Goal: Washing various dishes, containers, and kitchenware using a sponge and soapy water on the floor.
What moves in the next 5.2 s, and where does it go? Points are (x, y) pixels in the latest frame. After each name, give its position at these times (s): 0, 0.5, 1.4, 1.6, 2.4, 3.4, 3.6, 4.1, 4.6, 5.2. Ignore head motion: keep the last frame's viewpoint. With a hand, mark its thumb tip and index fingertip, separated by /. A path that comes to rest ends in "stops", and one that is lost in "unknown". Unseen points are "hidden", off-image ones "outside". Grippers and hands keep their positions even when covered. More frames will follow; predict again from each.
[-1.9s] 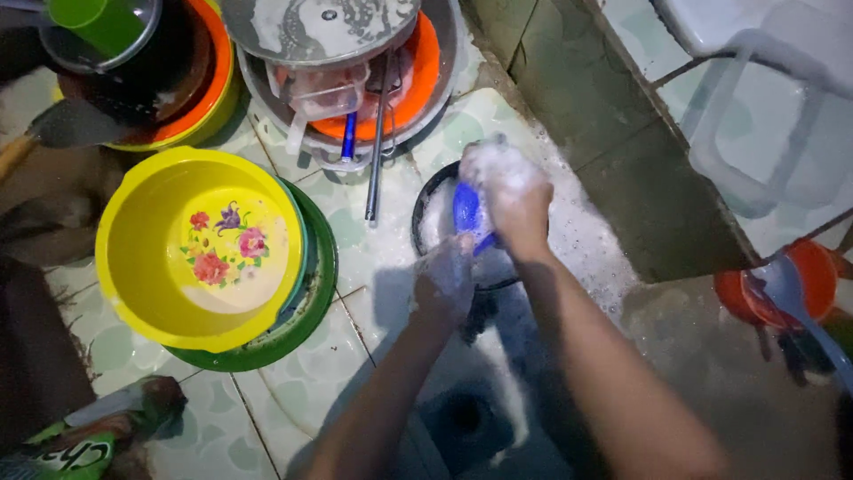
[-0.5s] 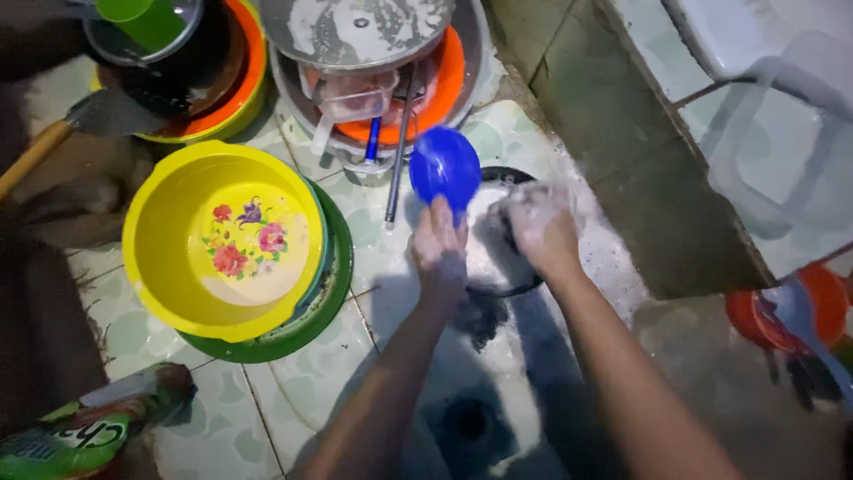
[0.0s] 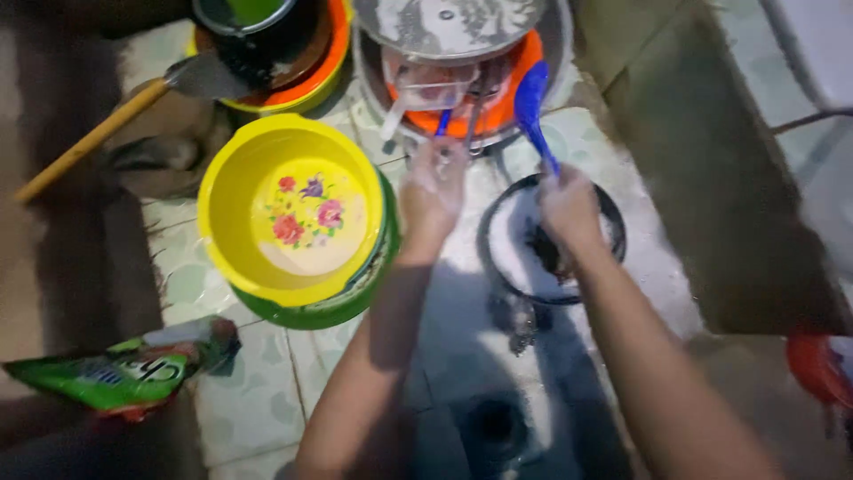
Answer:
dark blue plastic rice spoon: (534, 117) (522, 85) stops
soapy dark scouring sponge: (544, 248) (544, 248) (625, 257) (646, 271) (591, 267) (658, 195) (586, 202) (588, 256) (603, 246) (567, 226)
yellow basin with flower print: (291, 211) (303, 212) (469, 245) (514, 208) (652, 218) (661, 238) (649, 239) (662, 219) (671, 217) (654, 213)
left hand: (460, 154)/(451, 148) (239, 227)/(205, 226) (402, 167)/(386, 155) (434, 157)/(420, 145) (542, 193)/(555, 170) (548, 219)/(561, 197) (546, 221)/(556, 202) (551, 223)/(557, 192) (562, 213)/(560, 188) (550, 215)/(541, 200)
right hand: (545, 177)/(540, 172) (522, 160)/(541, 115) (591, 270)/(613, 252) (631, 263)/(629, 247) (581, 284)/(571, 267) (580, 228)/(586, 199) (572, 228)/(580, 193) (564, 257)/(585, 244) (562, 249)/(568, 241) (532, 223)/(575, 194)

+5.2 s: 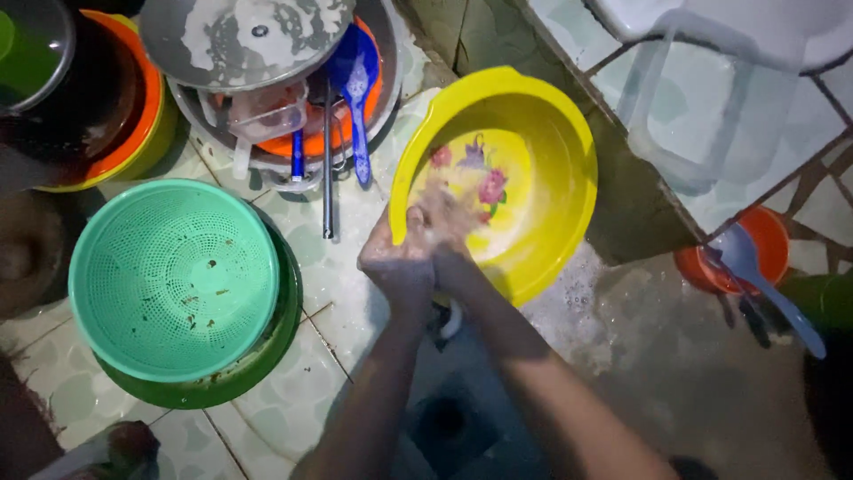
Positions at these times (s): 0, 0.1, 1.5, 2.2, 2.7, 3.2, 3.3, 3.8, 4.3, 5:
soapy dark scouring sponge: (443, 213) (430, 169) hidden hidden (403, 207) (397, 153) (396, 160) (442, 112) (431, 201) (447, 56)
yellow basin with flower print: (494, 187) (488, 170) (458, 112) (447, 124) (440, 135) (482, 160) (476, 171) (483, 168) (398, 142) (403, 144)
left hand: (411, 212)/(401, 199) (408, 207)/(399, 194) (431, 172)/(414, 168) (404, 168)/(385, 141) (385, 184)/(350, 149) (400, 220)/(395, 193) (389, 221)/(384, 198) (398, 223)/(399, 197) (328, 203)/(311, 183) (361, 178)/(346, 132)
right hand: (417, 216)/(448, 177) (412, 198)/(428, 156) (448, 174)/(455, 127) (398, 196)/(402, 159) (413, 225)/(410, 178) (396, 134)/(442, 62) (388, 148)/(429, 69) (406, 107)/(440, 71) (418, 179)/(410, 116) (422, 112)/(422, 85)

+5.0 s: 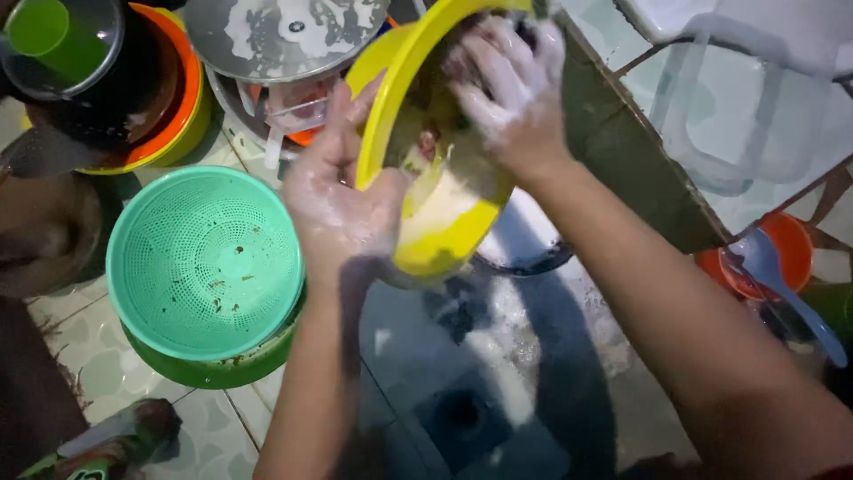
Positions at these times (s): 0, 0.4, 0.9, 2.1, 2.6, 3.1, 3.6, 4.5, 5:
soapy dark scouring sponge: (482, 56) (458, 238) (496, 228) (407, 121) (449, 118) (485, 176) (519, 109) (495, 57) (445, 149)
yellow basin with flower print: (437, 140) (472, 115) (454, 112) (482, 127) (470, 147) (482, 130) (488, 94) (463, 136) (495, 115)
left hand: (393, 172)/(383, 126) (421, 197)/(430, 120) (418, 184)/(410, 196) (394, 174)/(380, 176) (394, 190)/(381, 175) (471, 178)/(456, 143) (421, 191)/(389, 207) (395, 174)/(385, 160) (430, 180)/(411, 141)
right hand: (453, 110)/(455, 84) (449, 224)/(447, 208) (481, 253)/(477, 218) (402, 176)/(399, 103) (415, 172)/(426, 128) (441, 173)/(435, 128) (469, 158)/(474, 119) (462, 99)/(453, 48) (426, 165)/(423, 125)

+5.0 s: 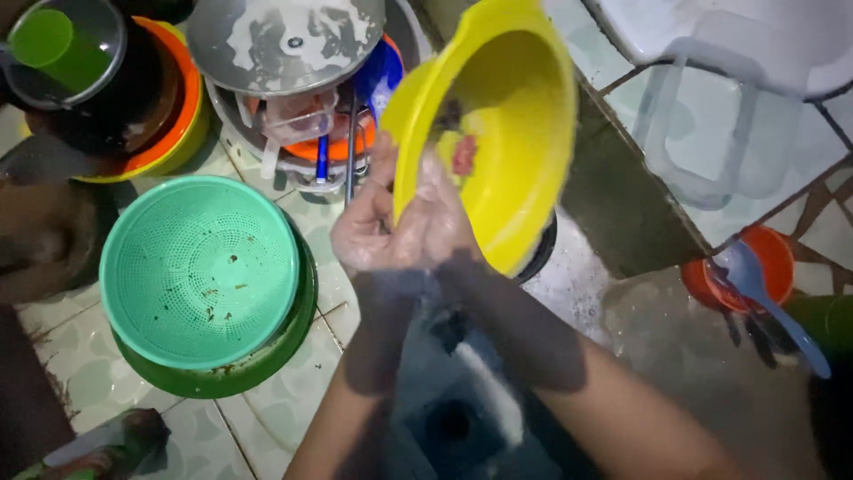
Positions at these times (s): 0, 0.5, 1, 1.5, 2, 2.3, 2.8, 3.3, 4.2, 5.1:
soapy dark scouring sponge: (435, 167) (393, 235) (587, 183) (492, 245) (433, 162) (468, 61) (608, 48) (457, 166) (517, 132) (491, 236)
yellow basin with flower print: (480, 136) (426, 135) (440, 133) (455, 124) (482, 92) (439, 153) (452, 117) (397, 96) (394, 97) (281, 19)
left hand: (420, 194)/(403, 158) (328, 165)/(329, 160) (319, 200)/(358, 182) (399, 182)/(406, 162) (428, 198)/(431, 193) (410, 202)/(403, 188) (327, 168)/(346, 148) (334, 164)/(364, 139) (391, 116)/(382, 97) (291, 80)/(287, 40)
right hand: (417, 181)/(415, 145) (407, 297)/(388, 224) (558, 154)/(539, 160) (477, 269)/(475, 248) (409, 184)/(418, 106) (455, 76)/(480, 22) (556, 4)/(550, 3) (432, 168)/(494, 118) (506, 113)/(501, 134) (479, 243)/(494, 223)

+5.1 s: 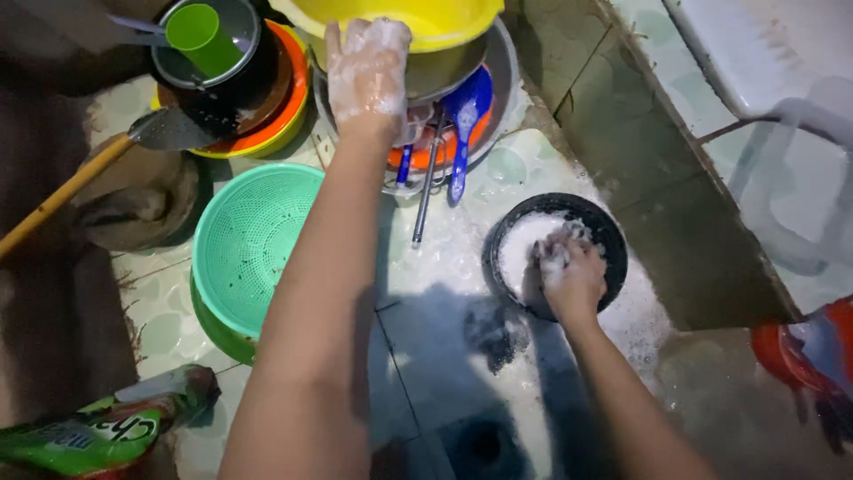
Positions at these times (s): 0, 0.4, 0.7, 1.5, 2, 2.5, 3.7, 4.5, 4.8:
soapy dark scouring sponge: (557, 251) (547, 246) (545, 259) (533, 275) (525, 158) (525, 222) (539, 253) (516, 231) (619, 151)
yellow basin with flower print: (400, 19) (399, 38) stops
mint green plastic colander: (267, 251) (267, 251) (286, 258) (331, 227) (580, 196) (592, 208) (544, 137) (597, 160) (605, 163)
left hand: (396, 76)/(400, 39) (327, 124)/(286, 79) (211, 263)/(188, 261) (251, 188)/(249, 180) (470, 157)/(459, 166) (505, 163)/(498, 148) (454, 167)/(467, 99) (491, 175)/(498, 133) (514, 192)/(530, 149)
right hand: (543, 256)/(561, 238) (521, 268)/(519, 258) (525, 268)/(524, 248) (540, 279)/(530, 260) (512, 186)/(533, 144) (517, 213)/(508, 195) (534, 285)/(511, 252) (536, 212)/(534, 191) (601, 184)/(614, 183)

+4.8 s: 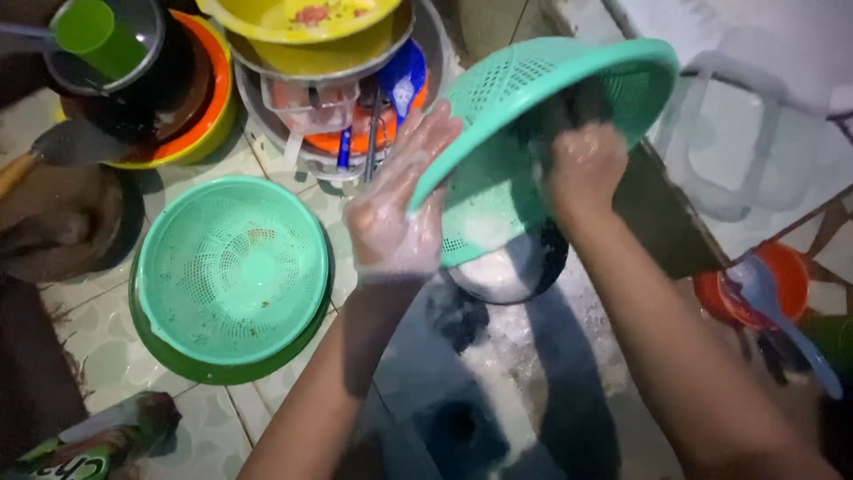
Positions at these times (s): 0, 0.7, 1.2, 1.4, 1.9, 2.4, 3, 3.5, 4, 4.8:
soapy dark scouring sponge: (566, 120) (470, 247) (473, 229) (516, 126) (506, 106) (537, 65) (473, 197) (525, 233) (526, 212) (490, 41)
mint green plastic colander: (536, 140) (518, 107) (533, 109) (528, 109) (503, 101) (520, 129) (470, 112) (450, 111) (446, 98) (464, 135)
left hand: (453, 177)/(461, 130) (391, 147)/(390, 91) (407, 139)/(402, 108) (388, 136)/(385, 140) (374, 136)/(381, 148) (409, 148)/(401, 137) (338, 141)/(341, 117) (331, 144)/(357, 130) (385, 147)/(398, 131) (412, 158)/(421, 178)
right hand: (553, 155)/(565, 154) (470, 240)/(456, 212) (459, 222)/(471, 207) (498, 136)/(509, 113) (509, 145)/(519, 132) (512, 122)/(509, 91) (472, 247)/(458, 228) (523, 229)/(520, 209) (525, 217)/(517, 201) (503, 64)/(507, 46)

